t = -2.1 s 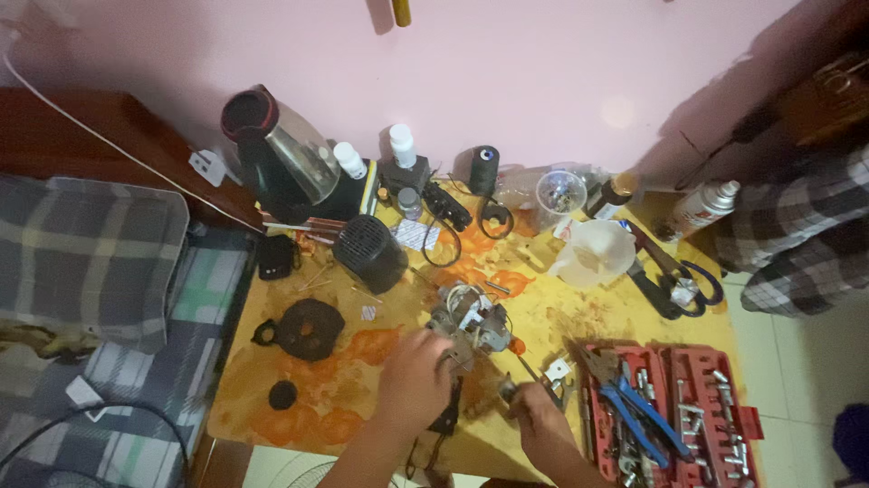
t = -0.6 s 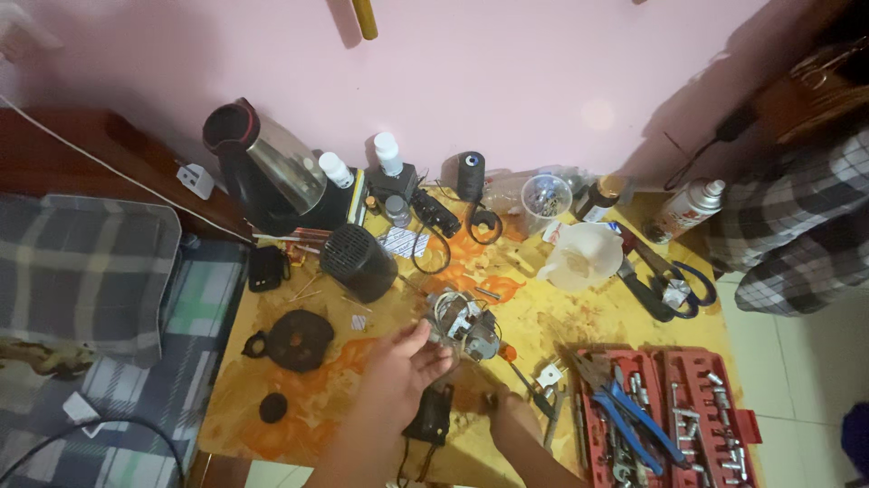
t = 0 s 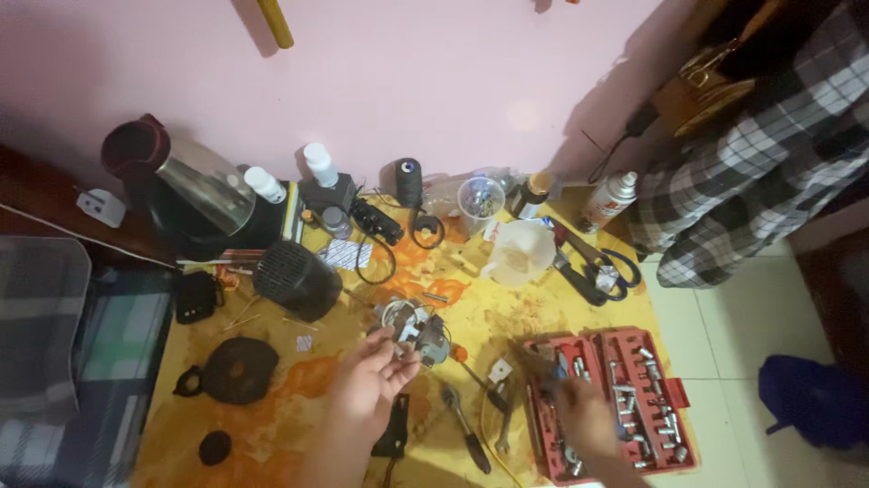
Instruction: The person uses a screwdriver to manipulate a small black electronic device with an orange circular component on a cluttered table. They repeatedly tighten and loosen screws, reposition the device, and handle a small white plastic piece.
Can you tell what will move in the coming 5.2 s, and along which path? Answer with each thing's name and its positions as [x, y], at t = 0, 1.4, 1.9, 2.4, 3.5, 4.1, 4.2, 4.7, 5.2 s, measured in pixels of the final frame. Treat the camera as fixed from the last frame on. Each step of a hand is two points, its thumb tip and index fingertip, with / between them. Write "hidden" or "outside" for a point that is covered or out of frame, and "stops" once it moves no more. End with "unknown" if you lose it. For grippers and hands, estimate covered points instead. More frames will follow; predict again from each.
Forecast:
black fan control housing with orange dial: [392, 427] [392, 427] [392, 427] [392, 427] [392, 427] [379, 423] [377, 424] [371, 424] [356, 432]
black-handled screwdriver: hidden hidden [413, 340] [390, 346] [463, 364] [405, 428] [393, 418] [363, 386] [412, 408]
left hand: [386, 343]/[393, 333] [393, 338]/[400, 334] [333, 305]/[343, 303] [288, 305]/[298, 306] [321, 385]/[323, 381] [344, 427]/[356, 415] [344, 427]/[357, 421] [356, 438]/[349, 439] [314, 449]/[308, 444]
right hand: [559, 388]/[560, 386] [598, 413]/[614, 390] [441, 365]/[434, 346] [400, 363]/[403, 334] [472, 374]/[461, 360] [391, 450]/[416, 455] [370, 449]/[409, 447] [353, 427]/[393, 422] [387, 431]/[405, 434]

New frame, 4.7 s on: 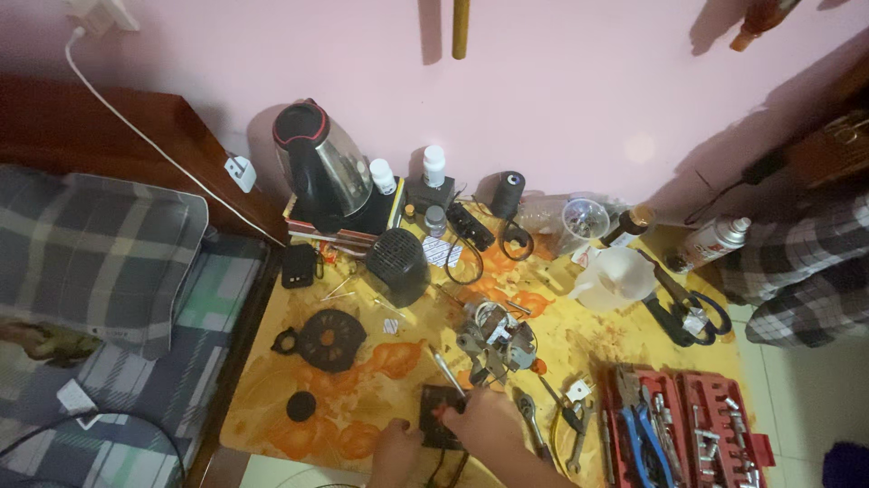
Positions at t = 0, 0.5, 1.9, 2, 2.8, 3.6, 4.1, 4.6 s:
black fan control housing with orange dial: [443, 416] [431, 420] [479, 405] [480, 405] [479, 410] [452, 406] [456, 407] [449, 404]
black-handled screwdriver: [451, 377] [493, 408] [508, 439] [506, 440] [492, 446] hidden hidden hidden
left hand: [416, 429]/[406, 428] [382, 429]/[376, 423] [445, 435]/[440, 420] [443, 435]/[434, 418] [446, 440]/[440, 430] stops
right hand: [439, 413]/[475, 417] [467, 425]/[483, 432] [517, 460]/[515, 440] [516, 460]/[512, 436] [510, 461]/[502, 450] [472, 422]/[477, 420] [476, 424]/[475, 422] [470, 444]/[473, 438]

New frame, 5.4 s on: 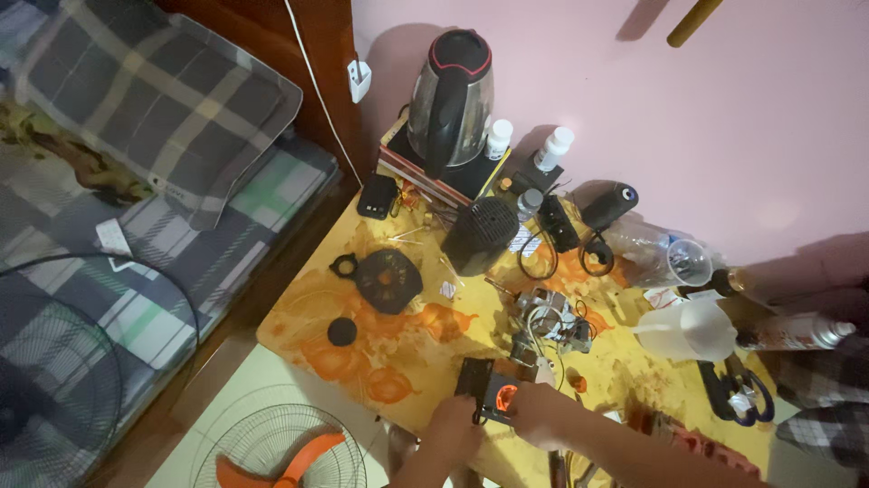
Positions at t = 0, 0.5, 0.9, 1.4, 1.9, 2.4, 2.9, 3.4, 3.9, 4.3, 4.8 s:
black fan control housing with orange dial: [496, 393] [493, 393] [496, 391] [499, 390] [494, 390] [487, 391] [497, 398] [504, 393] [463, 365] [476, 388] [509, 382]
black-handled screwdriver: hidden hidden hidden hidden hidden hidden [510, 427] [518, 401] stops
left hand: [478, 428]/[470, 418] [474, 424]/[468, 413] [474, 424]/[469, 418] [478, 424]/[469, 415] [477, 425]/[468, 414] [481, 430]/[468, 416] [482, 414]/[465, 420] [484, 406]/[478, 411] [468, 400]/[452, 406] [464, 390]/[449, 399] [491, 386]/[471, 387]
right hand: [522, 422]/[529, 429] [518, 428]/[523, 434] [524, 429]/[526, 428] [530, 438]/[532, 437] [521, 439]/[526, 432] [523, 431]/[527, 423] [517, 414]/[514, 415] [525, 384]/[529, 406] [502, 423]/[504, 411] [516, 418]/[513, 411] [549, 417]/[549, 411]

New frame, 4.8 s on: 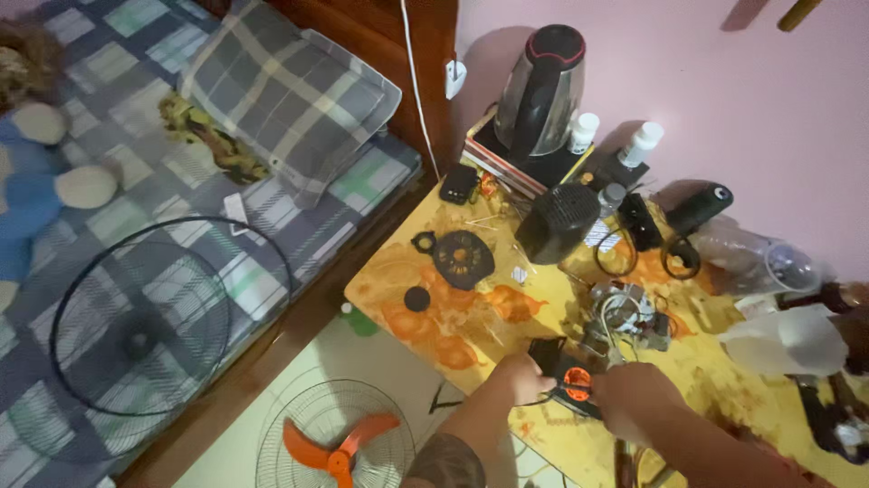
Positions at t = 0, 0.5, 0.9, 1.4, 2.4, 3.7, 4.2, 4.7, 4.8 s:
black-handled screwdriver: [581, 389] [565, 387] [577, 384] [581, 379] [581, 384] [577, 368] [575, 376] [591, 380] [591, 379]
left hand: [550, 382]/[529, 382] [545, 385]/[526, 382] [537, 390]/[531, 382] [543, 391]/[529, 384] [523, 389]/[546, 372] [510, 395]/[542, 369] [520, 399]/[541, 367] [512, 405]/[535, 366] [513, 406]/[535, 364]
right hand: [612, 408]/[612, 403] [591, 404]/[591, 403] [598, 397]/[603, 400] [594, 384]/[605, 380] [591, 396]/[587, 381] [588, 376]/[578, 357] [585, 379]/[587, 371] [594, 376]/[598, 370] [599, 375]/[601, 369]

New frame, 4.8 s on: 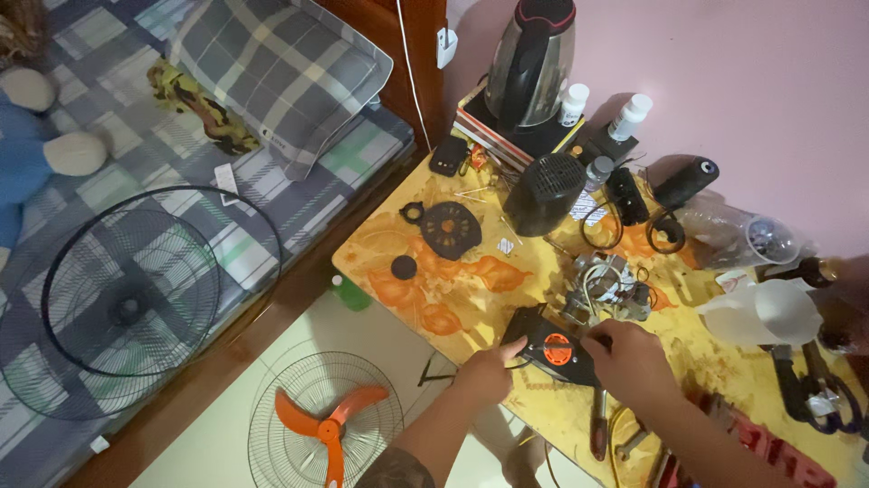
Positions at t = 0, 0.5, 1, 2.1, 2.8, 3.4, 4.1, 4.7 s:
black fan control housing with orange dial: [554, 348] [556, 348] [553, 349] [554, 350] [562, 358] [576, 365] [560, 356] [560, 363]
black-handled screwdriver: [580, 347] [579, 344] [569, 349] [575, 343] [579, 351] [608, 356] [610, 363] [606, 376]
left hand: [503, 375]/[526, 335] [507, 379]/[525, 337] [506, 379]/[525, 339] [503, 383]/[522, 341] [535, 353]/[529, 345] [541, 347]/[536, 335] [469, 323]/[462, 332] [511, 358]/[492, 356]
right hand: [588, 343]/[590, 338] [588, 333]/[599, 338] [583, 354]/[580, 349] [573, 349]/[580, 337] [584, 361]/[585, 333] [616, 368]/[617, 342] [618, 375]/[622, 353] [606, 387]/[618, 367]

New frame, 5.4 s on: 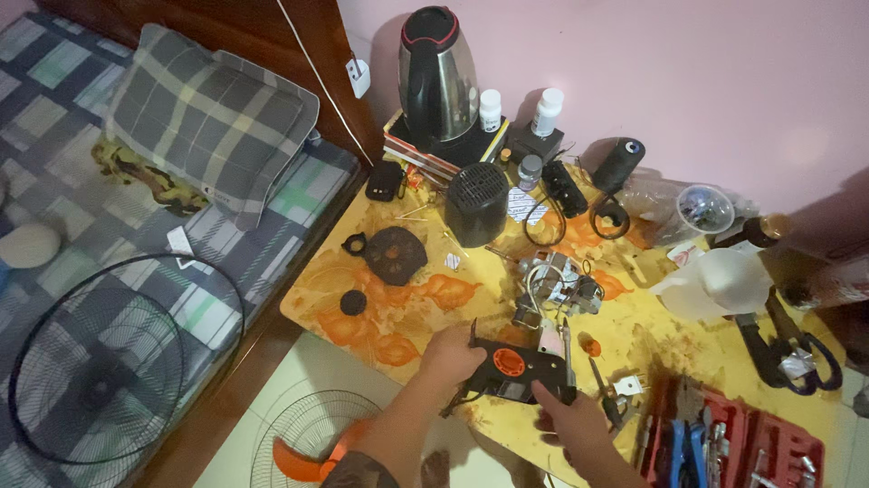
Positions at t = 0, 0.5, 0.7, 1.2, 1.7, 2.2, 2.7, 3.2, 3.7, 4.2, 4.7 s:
black fan control housing with orange dial: [516, 370] [517, 382] [512, 381] [502, 368] [508, 359] [506, 353] [538, 351] [534, 347] [528, 344] [506, 348] [501, 351]
black-handled screwdriver: [569, 371] [555, 364] [543, 352] [518, 328] [516, 306] [533, 322] [536, 382] [534, 377] [528, 383] [524, 356] [522, 354]
left hand: [480, 354]/[473, 344] [477, 364]/[473, 375] [472, 354]/[471, 374] [453, 324]/[458, 353] [478, 371]/[471, 359] [475, 341]/[474, 337] [510, 384]/[485, 338] [511, 379]/[488, 336] [510, 374]/[497, 347] [511, 368]/[491, 337] [502, 359]/[489, 335]
right hand: [536, 387]/[549, 414] [526, 388]/[553, 393] [523, 396]/[551, 384] [513, 368]/[545, 352] [507, 340]/[535, 331] [531, 340]/[549, 337] [543, 398]/[532, 389] [539, 386]/[532, 381] [531, 363]/[527, 370] [523, 340]/[522, 348] [534, 361]/[536, 368]

